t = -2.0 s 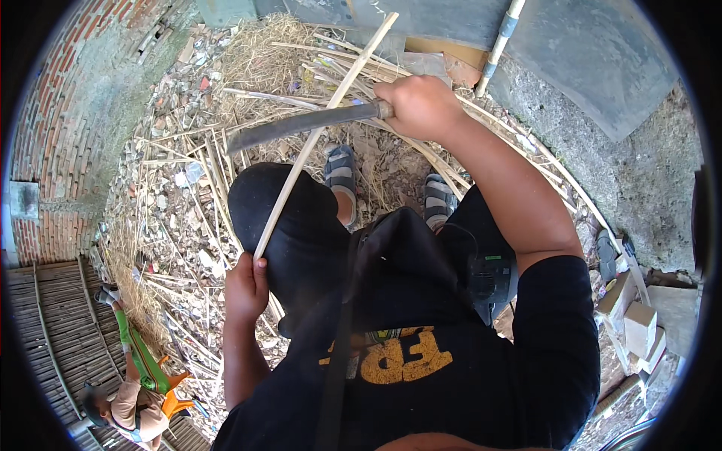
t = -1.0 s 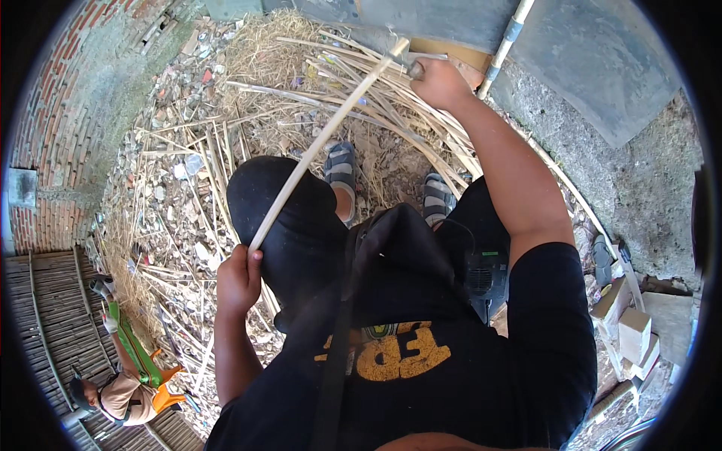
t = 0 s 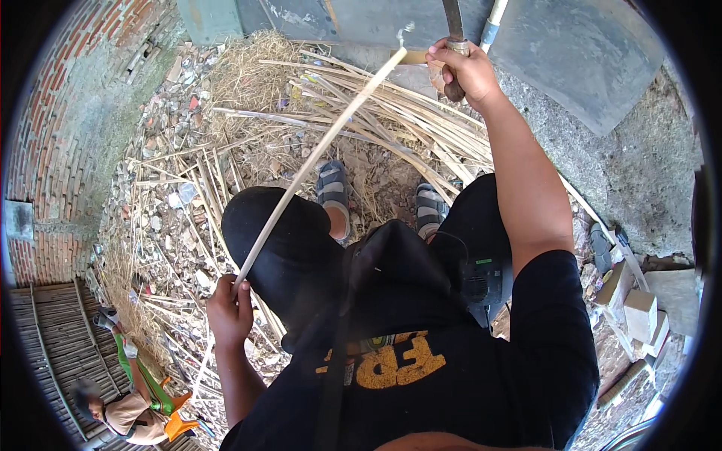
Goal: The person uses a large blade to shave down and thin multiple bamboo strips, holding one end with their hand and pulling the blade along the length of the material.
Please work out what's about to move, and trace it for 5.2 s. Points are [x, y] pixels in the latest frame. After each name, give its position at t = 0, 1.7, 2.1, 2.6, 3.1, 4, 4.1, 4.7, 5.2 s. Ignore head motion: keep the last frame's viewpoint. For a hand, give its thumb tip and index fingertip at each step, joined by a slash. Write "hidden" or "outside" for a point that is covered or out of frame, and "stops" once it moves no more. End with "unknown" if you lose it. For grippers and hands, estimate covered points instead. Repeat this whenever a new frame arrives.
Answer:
long bamboo strip: [287, 196] [281, 196] [287, 198] [225, 209] [238, 206] [265, 192] stops
machete with wooden handle: [455, 30] [440, 25] [435, 24] [421, 25] [409, 26] [393, 35] [385, 36] [390, 42] [389, 43]
left hand: [242, 281]/[239, 285] [236, 269]/[232, 272] [242, 275]/[241, 285] [223, 288]/[233, 297] [238, 292]/[251, 300] [252, 279]/[258, 290] stops
right hand: [432, 51]/[435, 50] [421, 60]/[429, 59] [416, 61]/[425, 61] unknown

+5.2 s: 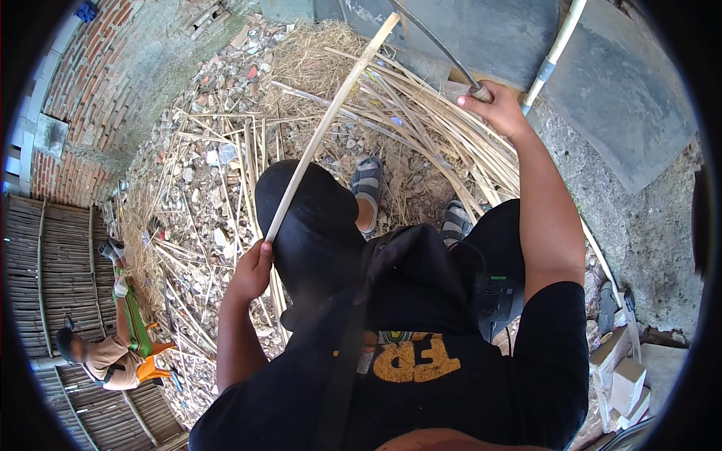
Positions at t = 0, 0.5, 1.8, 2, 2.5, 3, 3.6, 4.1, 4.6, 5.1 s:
long bamboo strip: [302, 167] [303, 166] [319, 178] [319, 177] [322, 181] [319, 185] [334, 180] stops
machete with wooden handle: [451, 59] [448, 58] [378, 101] [367, 113] [378, 98] [383, 94] [369, 121] [366, 119] [363, 126] [379, 103]
left hand: [268, 242]/[271, 259] [268, 241]/[271, 257] [268, 248]/[267, 256] [271, 249]/[267, 254] [275, 248]/[267, 255] [259, 274]/[244, 267] [268, 265]/[268, 284] [271, 263]/[270, 281] [277, 264]/[268, 269] [277, 255]/[269, 268]
right hand: [456, 101]/[469, 101] [456, 104]/[470, 101] [433, 133]/[437, 116] [431, 133]/[428, 116] [436, 129]/[436, 112] [436, 123]/[442, 108] [426, 140]/[432, 126] [422, 142]/[431, 130] [424, 144]/[424, 129] [426, 129]/[428, 120]

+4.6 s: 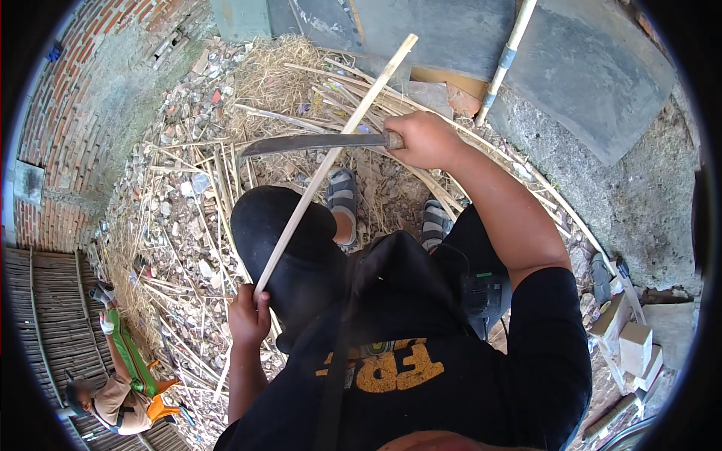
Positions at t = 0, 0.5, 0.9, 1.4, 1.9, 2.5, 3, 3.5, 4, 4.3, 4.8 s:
machete with wooden handle: [329, 141] [343, 114] [332, 130] [336, 120] [324, 136] [352, 99] [334, 110] [332, 128] [355, 109] [331, 145] [366, 107]
right hand: [393, 151]/[391, 135] [393, 135]/[394, 125] [394, 148]/[392, 133] [394, 140]/[393, 130] [387, 148]/[381, 132] [401, 128]/[400, 117] [392, 133]/[389, 121] [401, 140]/[398, 130] [401, 137]/[398, 129] [400, 142]/[396, 134] [412, 133]/[412, 125]

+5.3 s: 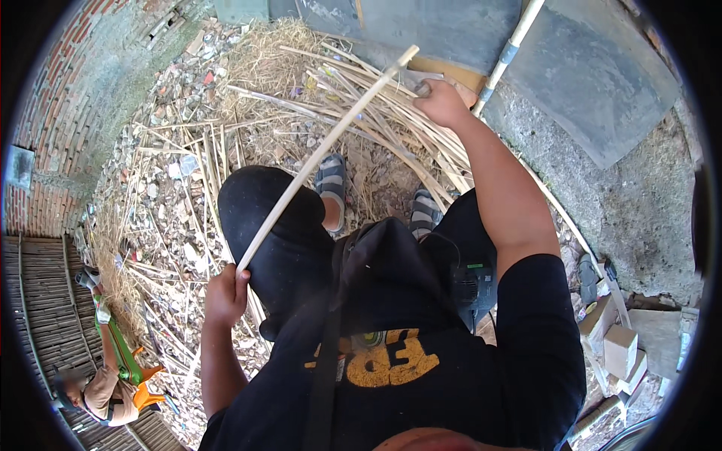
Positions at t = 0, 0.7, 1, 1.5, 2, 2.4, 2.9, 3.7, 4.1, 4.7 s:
machete with wooden handle: [395, 73] [338, 90] [333, 90] [305, 119] [313, 125] [321, 114] [338, 90] [348, 59] [298, 148] [313, 117]
left hand: [248, 269]/[238, 283] [238, 275]/[240, 285] [238, 272]/[239, 282] [241, 274]/[236, 281] [241, 271]/[233, 278] [233, 278]/[231, 290] [226, 290]/[226, 301] [225, 282]/[226, 298] [248, 266]/[247, 280] [257, 266]/[252, 275]
right hand: [414, 100]/[417, 91] [386, 121]/[394, 109] [386, 120]/[386, 111] [370, 138]/[366, 124] [385, 135]/[380, 125] [385, 127]/[386, 115] [388, 126]/[386, 116] [389, 107]/[396, 97] [368, 152]/[366, 139] [368, 140]/[370, 130]

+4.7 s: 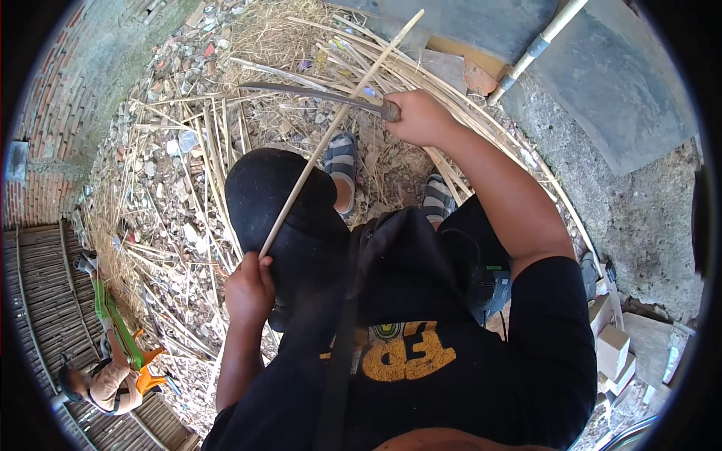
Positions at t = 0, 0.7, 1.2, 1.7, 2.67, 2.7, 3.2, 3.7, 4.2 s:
long bamboo strip: [307, 171] [302, 170] [304, 176] [299, 172] [305, 165] [305, 166] [319, 178] [314, 188] [313, 156]
machete with wooden handle: [327, 96] [328, 97] [316, 128] [368, 79] [438, 31] [439, 31] [438, 29] [454, 13] outside
left hand: [265, 257]/[260, 266] [264, 258]/[257, 269] [263, 261]/[256, 270] [260, 257]/[254, 267] [254, 261]/[255, 272] [255, 262]/[255, 271] [253, 290]/[236, 278] [234, 319]/[230, 316] [250, 306]/[248, 306]
right hand: [387, 124]/[390, 113] [393, 123]/[387, 110] [388, 138]/[386, 126] [403, 108]/[401, 93] [417, 71]/[416, 67] [417, 71]/[415, 66] [418, 72]/[412, 71] [430, 62]/[426, 60] [446, 45]/[450, 41]

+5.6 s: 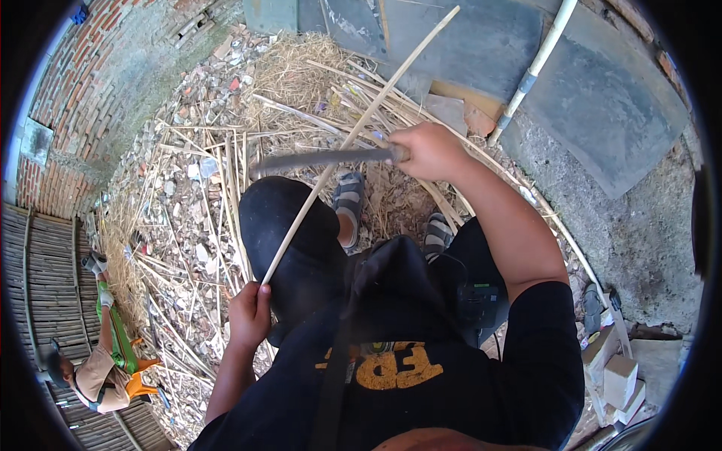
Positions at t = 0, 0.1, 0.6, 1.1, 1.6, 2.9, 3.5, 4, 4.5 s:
long bamboo strip: [327, 173] [331, 176] [320, 179] [329, 194] [326, 195] [317, 194] [319, 189] [319, 195] [324, 192]
machete with wooden handle: [335, 157] [336, 172] [341, 129] [342, 147] [318, 180] [320, 180] [355, 109] [324, 168] [363, 116]
right hand: [398, 163]/[399, 150] [403, 168]/[392, 155] [391, 156]/[397, 151] [399, 163]/[399, 154] [382, 175]/[381, 164] [388, 178]/[385, 165] [406, 143]/[404, 135] [389, 170]/[388, 159] [401, 148]/[404, 141]

